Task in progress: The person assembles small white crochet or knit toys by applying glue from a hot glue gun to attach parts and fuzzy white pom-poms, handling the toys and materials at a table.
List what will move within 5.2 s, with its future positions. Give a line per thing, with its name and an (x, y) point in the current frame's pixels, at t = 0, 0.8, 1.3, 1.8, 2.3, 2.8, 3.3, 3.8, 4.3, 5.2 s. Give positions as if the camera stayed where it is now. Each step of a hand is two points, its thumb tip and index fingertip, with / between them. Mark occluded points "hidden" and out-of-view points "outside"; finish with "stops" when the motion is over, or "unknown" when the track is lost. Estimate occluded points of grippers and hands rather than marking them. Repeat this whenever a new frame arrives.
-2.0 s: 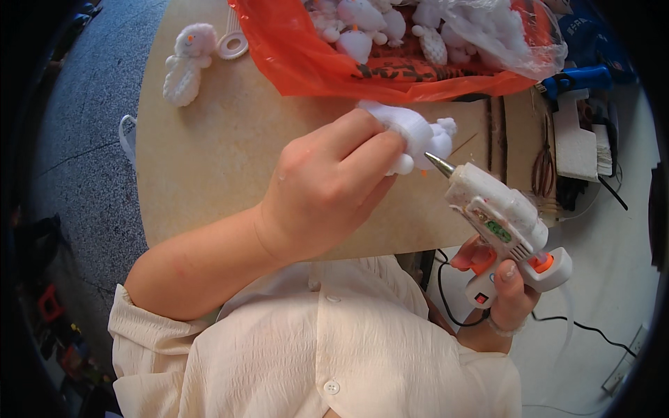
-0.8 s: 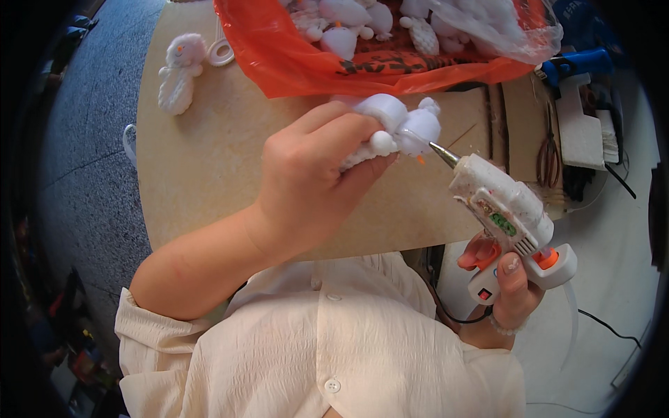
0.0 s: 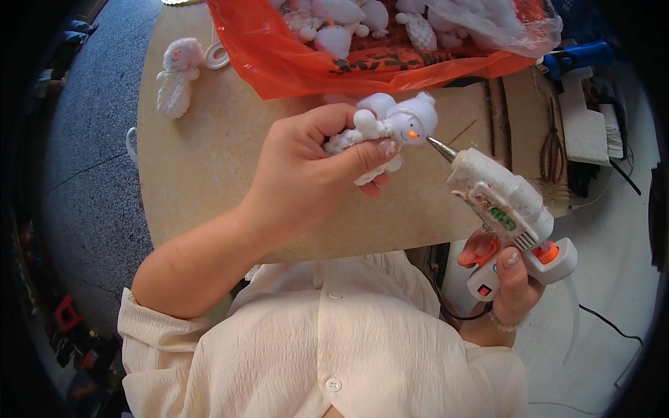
white crochet snowman toy: (380, 136) (378, 137) (385, 138) (394, 162) (412, 186) (382, 173) (378, 169) (377, 160) (370, 155) (357, 149)
white hot glue gun: (505, 207) (497, 200) (489, 195) (537, 129) (515, 137) stops
fuzzy white strip: (374, 104) (368, 104) (374, 103) (386, 116) (392, 115) (440, 164) (434, 178) (437, 163) (434, 152) (421, 139)
left hand: (389, 149)/(387, 138) (383, 130)/(390, 129) (382, 129)/(395, 133) (388, 182)/(385, 163) (372, 196)/(399, 178) (363, 186)/(374, 166) (366, 181)/(369, 163) (362, 173)/(367, 164) (366, 167)/(364, 162) (364, 161)/(361, 161)
right hand: (501, 255)/(488, 208) (488, 251)/(480, 207) (479, 241)/(470, 214) (539, 155)/(551, 136) (415, 149)/(414, 137) (470, 174)/(463, 150) (469, 218)/(458, 199) (500, 196)/(465, 181) (480, 174)/(468, 149) (463, 164)/(453, 147)

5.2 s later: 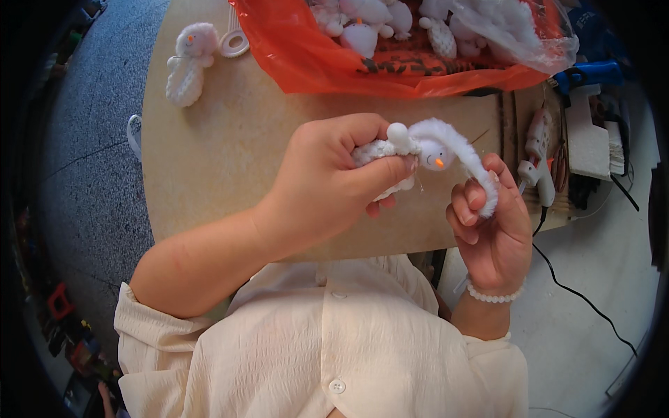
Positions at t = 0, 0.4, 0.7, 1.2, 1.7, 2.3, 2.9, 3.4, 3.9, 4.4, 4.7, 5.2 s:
white crochet snowman toy: (403, 153) (401, 154) (397, 152) (391, 150) (395, 153) (411, 165) (412, 179) (414, 205) (414, 201) (432, 202) (433, 186) (421, 190)
fuzzy white strip: (463, 149) (455, 145) (450, 138) (447, 133) (447, 132) (456, 140) (452, 167) (449, 205) (459, 196) (479, 181) (449, 174) (429, 183)
left hand: (411, 166)/(406, 165) (409, 161)/(409, 157) (409, 157)/(408, 151) (401, 149)/(405, 145) (404, 150)/(407, 149) (409, 155)/(416, 167) (414, 197)/(407, 191) (406, 220)/(397, 214) (421, 212)/(410, 208) (425, 191)/(432, 212) (435, 223)/(431, 149) (414, 195)/(411, 170)
right hand: (501, 177)/(491, 160) (480, 175)/(469, 162) (464, 173)/(442, 167) (440, 162)/(418, 172) (424, 166)/(417, 174) (423, 173)/(440, 183) (454, 198)/(477, 150) (427, 221)/(424, 196) (432, 216)/(441, 166) (439, 216)/(459, 152) (430, 212)/(454, 163) (416, 217)/(451, 165)

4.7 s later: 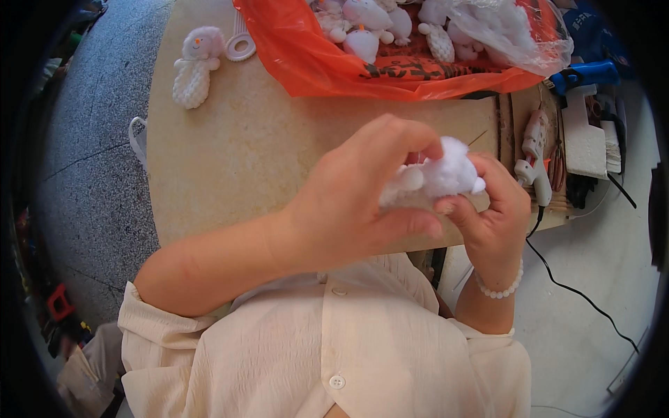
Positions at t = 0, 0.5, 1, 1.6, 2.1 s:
white crochet snowman toy: (431, 178) (420, 181) (409, 185) (425, 182) (426, 163)
fuzzy white strip: (445, 167) (427, 175) (417, 178) (429, 169) (429, 159)
left hand: (433, 211)/(429, 144) (414, 186)/(411, 164) (404, 184)/(398, 184) (419, 171)/(413, 166) (412, 159)/(414, 150)
right hand: (428, 202)/(450, 158) (416, 207)/(446, 159) (405, 202)/(431, 162) (430, 192)/(447, 159) (543, 187)/(551, 155)

